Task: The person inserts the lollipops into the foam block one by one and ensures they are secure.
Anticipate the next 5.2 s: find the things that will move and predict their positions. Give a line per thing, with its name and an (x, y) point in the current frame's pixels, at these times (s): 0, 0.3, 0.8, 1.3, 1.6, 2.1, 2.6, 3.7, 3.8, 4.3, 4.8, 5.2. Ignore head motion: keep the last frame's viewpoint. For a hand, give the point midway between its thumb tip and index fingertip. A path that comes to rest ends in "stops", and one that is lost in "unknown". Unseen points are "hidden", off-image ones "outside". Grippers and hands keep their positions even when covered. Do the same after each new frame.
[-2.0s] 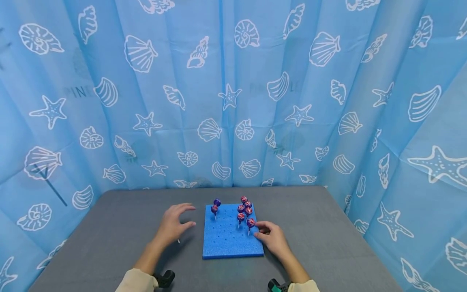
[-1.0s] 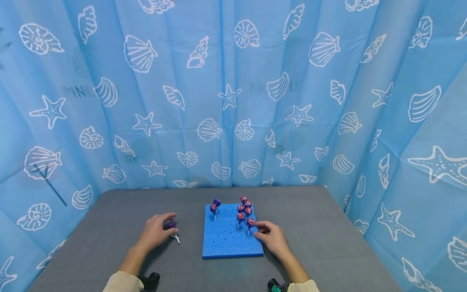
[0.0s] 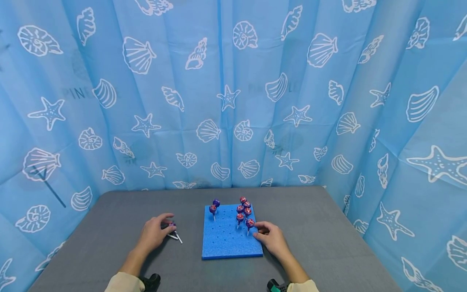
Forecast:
red and purple lollipop: (171, 224) (175, 222) (184, 215) (195, 215) (200, 213) (206, 213) (210, 214) stops
left hand: (179, 222) (181, 219) (190, 213) (201, 211) (207, 211) (213, 211) (217, 212) (220, 215) (220, 215) (216, 216) (206, 223) (195, 225)

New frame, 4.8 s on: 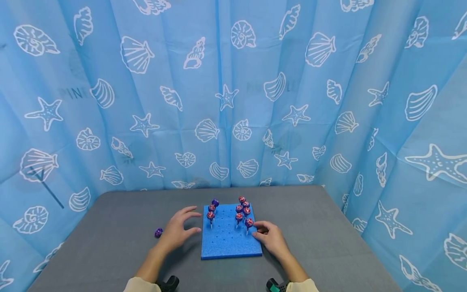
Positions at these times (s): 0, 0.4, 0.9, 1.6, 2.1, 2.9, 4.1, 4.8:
purple lollipop: (158, 233) (158, 233) (158, 233) (158, 233) (160, 232) (168, 228) (206, 220) (217, 219)
left hand: (205, 223) (194, 225) (178, 227) (167, 236) (165, 233) (173, 229) (212, 219) (224, 218)

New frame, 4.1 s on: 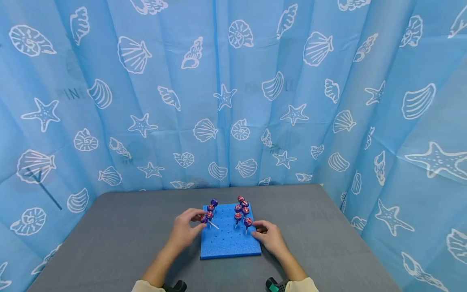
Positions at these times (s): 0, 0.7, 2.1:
purple lollipop: (205, 220) (216, 218) (221, 218)
left hand: (211, 219) (223, 217) (229, 218)

